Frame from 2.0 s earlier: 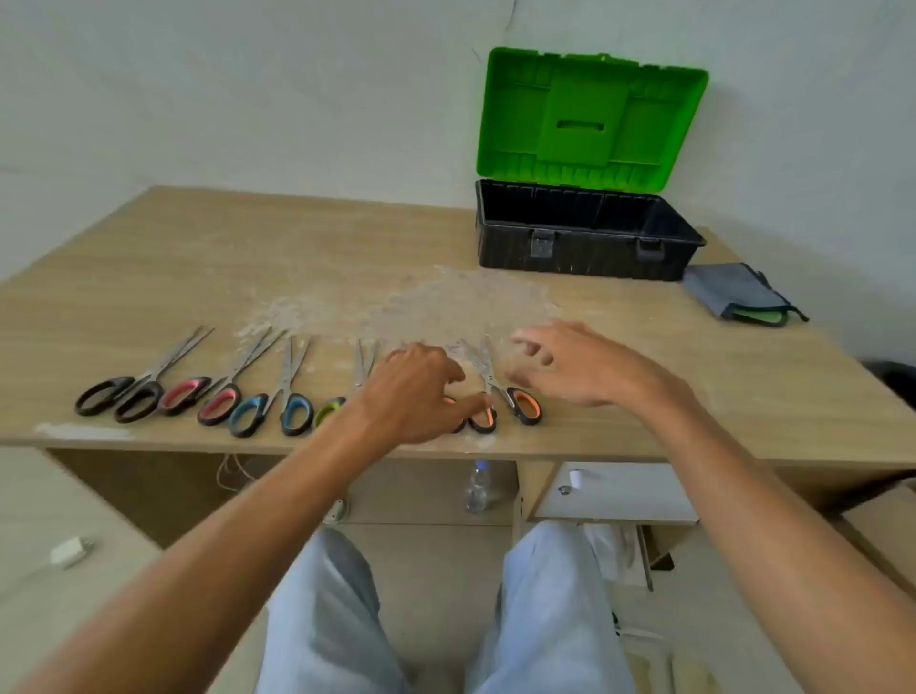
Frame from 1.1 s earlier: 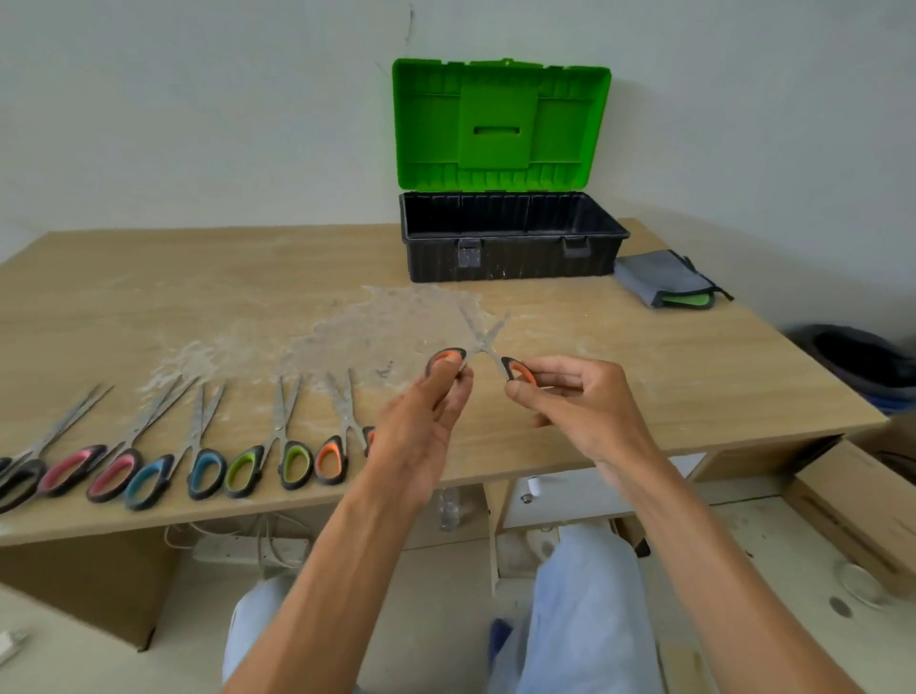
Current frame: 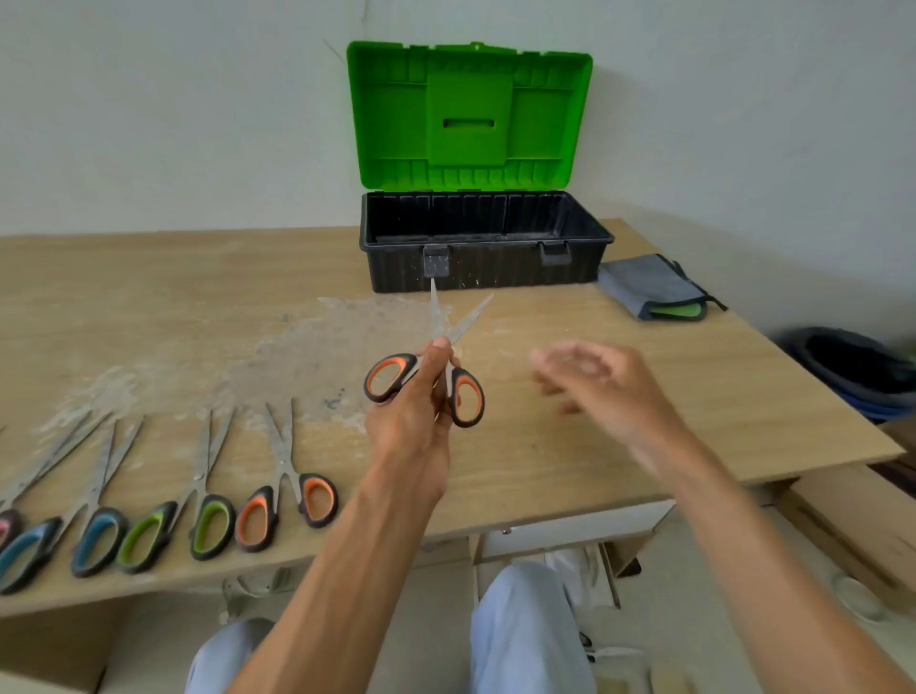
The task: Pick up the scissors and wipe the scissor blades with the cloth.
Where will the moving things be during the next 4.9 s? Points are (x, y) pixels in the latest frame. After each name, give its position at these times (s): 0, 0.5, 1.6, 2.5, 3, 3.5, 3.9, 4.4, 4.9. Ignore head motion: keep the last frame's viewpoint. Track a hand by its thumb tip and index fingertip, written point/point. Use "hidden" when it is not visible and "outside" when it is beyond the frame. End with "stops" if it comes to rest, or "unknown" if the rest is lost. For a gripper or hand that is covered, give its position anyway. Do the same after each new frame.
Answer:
orange and black scissors: (442, 352) (423, 370) (400, 409) (377, 401) (391, 397) (391, 393) (399, 397) (366, 408) (312, 438)
grey and green cloth: (653, 286) (644, 280) (581, 366) (534, 362) (535, 377) (571, 382) (551, 399) (597, 303) (520, 329)
left hand: (456, 346)/(449, 349) (442, 360)/(436, 360) (412, 397)/(407, 393) (385, 390)/(385, 388) (400, 387)/(399, 383) (399, 383)/(398, 381) (409, 390)/(407, 384) (373, 391)/(380, 396) (340, 429)/(356, 440)
right hand: (530, 358)/(530, 360) (624, 305)/(643, 304) (512, 383)/(532, 372) (524, 397)/(532, 393) (510, 421)/(546, 386) (604, 360)/(587, 350) (559, 409)/(567, 374) (631, 250)/(604, 243) (569, 263)/(523, 234)

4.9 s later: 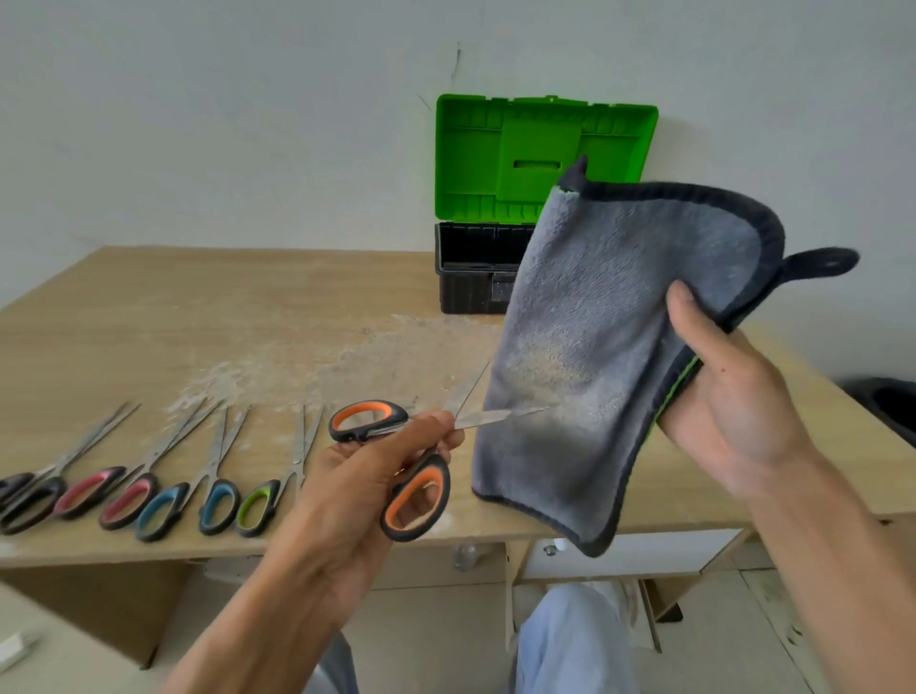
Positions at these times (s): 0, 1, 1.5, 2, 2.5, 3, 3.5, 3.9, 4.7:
orange and black scissors: (437, 426) (437, 430) (419, 462) (390, 483) (398, 502) (398, 508) (403, 513) (415, 517) (379, 497)
grey and green cloth: (608, 351) (547, 536) (516, 565) (483, 567) (493, 542) (508, 604) (532, 592) (518, 587) (495, 572)
left hand: (455, 422)/(464, 434) (454, 441)/(458, 449) (434, 470)/(436, 485) (404, 488)/(418, 496) (413, 505)/(423, 528) (411, 507)/(416, 537) (423, 534)/(424, 533) (436, 536)/(440, 544) (392, 504)/(400, 518)
right hand: (660, 296)/(615, 270) (534, 415)/(510, 428) (496, 492)/(477, 482) (453, 511)/(447, 508) (472, 474)/(439, 486) (457, 502)/(461, 538) (492, 503)/(492, 530) (459, 491)/(447, 506) (460, 480)/(473, 522)

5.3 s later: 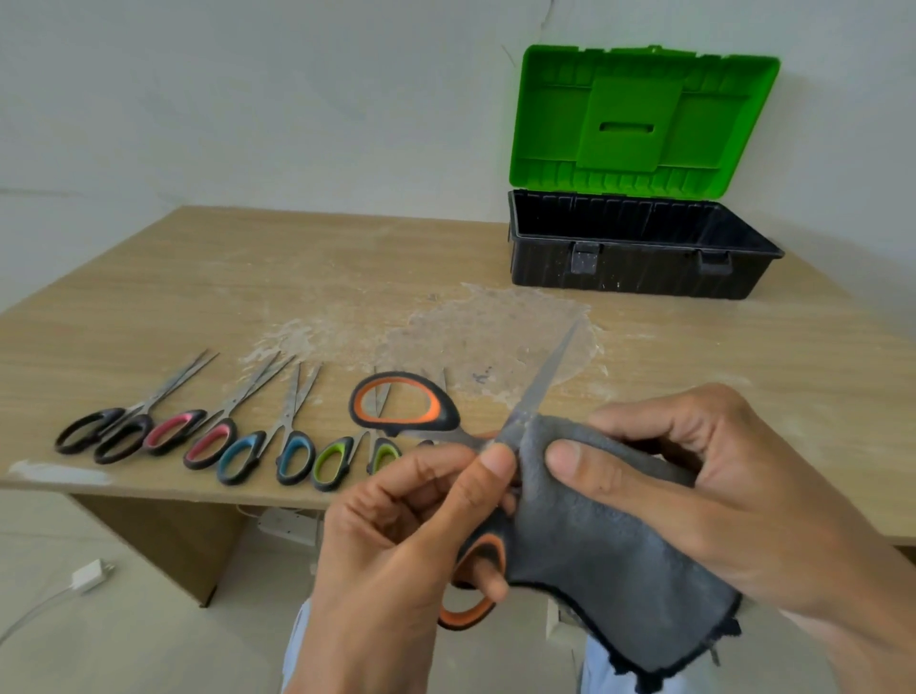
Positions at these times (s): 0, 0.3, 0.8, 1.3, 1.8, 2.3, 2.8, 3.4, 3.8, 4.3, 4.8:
orange and black scissors: (494, 449) (495, 453) (492, 446) (495, 450) (488, 446) (500, 443) (500, 444) (501, 461) (490, 451) (468, 437) (457, 435)
grey and green cloth: (618, 544) (633, 544) (629, 546) (640, 560) (628, 553) (616, 549) (635, 538) (641, 561) (610, 554) (617, 553) (640, 556)
left hand: (520, 466)/(520, 483) (517, 472)/(518, 486) (516, 461)/(516, 479) (518, 455)/(521, 487) (510, 459)/(513, 490) (525, 467)/(520, 479) (528, 462)/(526, 486) (537, 490)/(527, 496) (517, 471)/(508, 483) (485, 456)/(493, 470) (480, 414)/(488, 457)
right hand: (572, 437)/(559, 484) (593, 445)/(581, 492) (579, 425)/(568, 481) (600, 433)/(578, 477) (588, 438)/(612, 502) (580, 446)/(581, 493) (607, 436)/(576, 473) (593, 468)/(574, 498) (553, 456)/(551, 488) (590, 448)/(570, 476) (646, 456)/(599, 463)

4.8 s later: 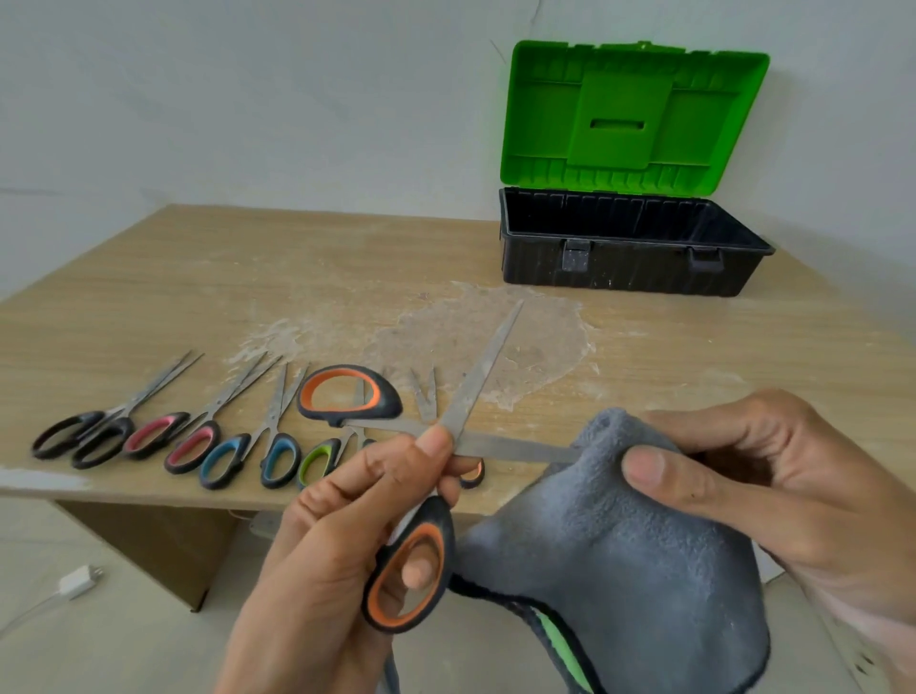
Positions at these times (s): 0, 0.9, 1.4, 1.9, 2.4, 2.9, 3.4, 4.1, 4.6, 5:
orange and black scissors: (441, 438) (488, 453) (468, 446) (442, 454) (427, 441) (443, 448) (462, 457) (477, 463) (439, 440) (405, 430)
grey and green cloth: (630, 561) (599, 518) (635, 585) (625, 579) (618, 561) (559, 551) (593, 567) (586, 560) (567, 556) (594, 553)
left hand: (463, 416)/(473, 460) (515, 469)/(504, 488) (487, 461)/(493, 480) (452, 468)/(467, 487) (444, 451)/(452, 478) (459, 458)/(466, 487) (482, 472)/(484, 494) (528, 490)/(493, 499) (454, 441)/(460, 463) (415, 438)/(430, 454)
right hand: (636, 458)/(588, 465) (570, 426)/(543, 457) (593, 457)/(561, 512) (564, 458)/(559, 517) (571, 440)/(545, 496) (532, 468)/(540, 526) (558, 473)/(579, 523) (541, 464)/(549, 512) (552, 464)/(568, 520) (598, 449)/(562, 481)

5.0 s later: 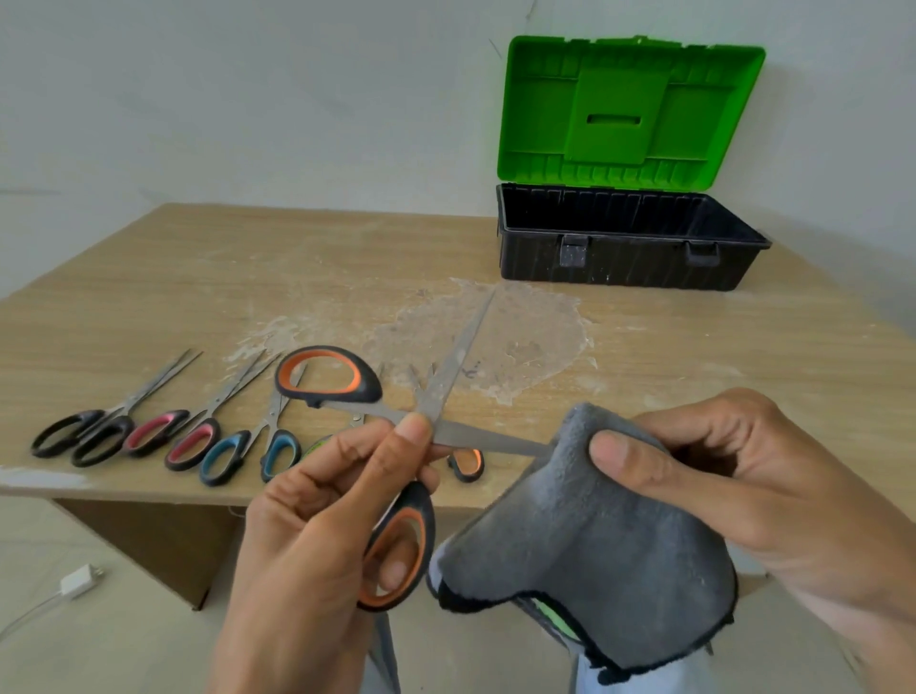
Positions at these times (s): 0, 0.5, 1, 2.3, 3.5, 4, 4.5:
orange and black scissors: (419, 425) (474, 450) (481, 459) (470, 458) (423, 447) (490, 514) (513, 506)
grey and green cloth: (604, 544) (582, 557) (588, 559) (587, 565) (667, 500) (668, 506) (615, 566)
left hand: (430, 432)/(444, 448) (494, 462)/(488, 471) (502, 472)/(493, 495) (487, 470)/(487, 478) (444, 474)/(460, 440) (518, 530)/(529, 500) (545, 533)/(530, 495)
right hand: (607, 441)/(571, 475) (545, 455)/(528, 500) (523, 449)/(513, 493) (553, 468)/(537, 504) (732, 413)/(651, 401) (681, 421)/(621, 439) (568, 491)/(594, 534)

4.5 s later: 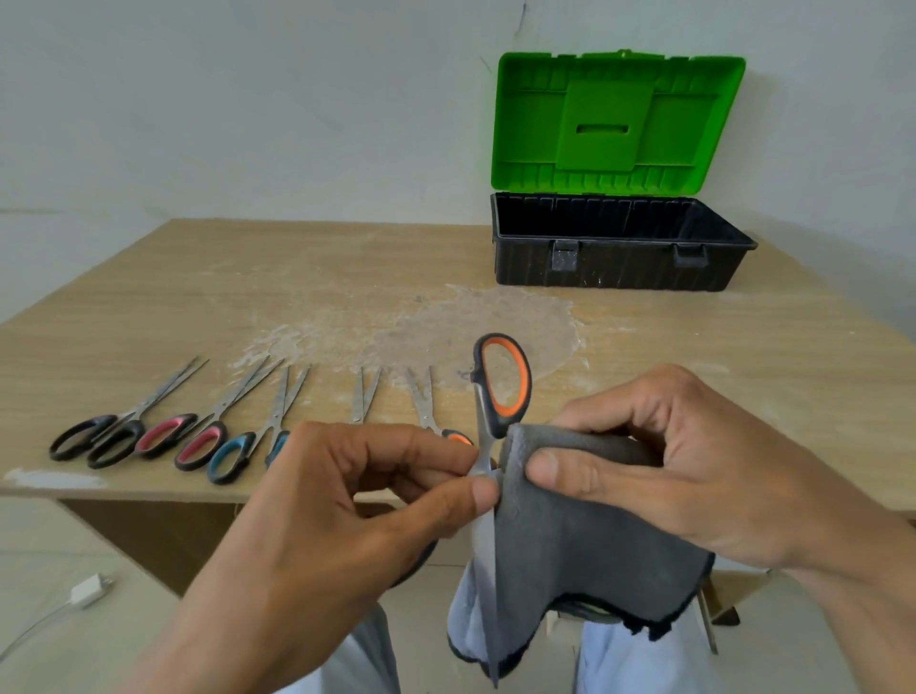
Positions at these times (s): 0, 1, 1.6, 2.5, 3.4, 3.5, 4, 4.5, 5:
orange and black scissors: (484, 481) (482, 476) (476, 501) (474, 502) (462, 483) (469, 480) (482, 487) (475, 485) (484, 488)
grey and green cloth: (580, 537) (598, 545) (629, 569) (583, 577) (578, 530) (570, 509) (579, 555) (561, 519) (587, 564)
left hand: (511, 503)/(501, 472) (507, 497)/(505, 474) (490, 511)/(494, 513) (488, 512)/(492, 517) (492, 533)/(477, 492) (499, 531)/(484, 488) (505, 530)/(451, 480) (496, 529)/(422, 482) (506, 525)/(429, 497)
right hand: (536, 468)/(564, 510) (557, 451)/(539, 485) (556, 496)/(541, 518) (525, 504)/(514, 525) (534, 445)/(526, 479) (539, 424)/(527, 459) (495, 483)/(520, 532) (510, 407)/(491, 463) (499, 496)/(521, 518)

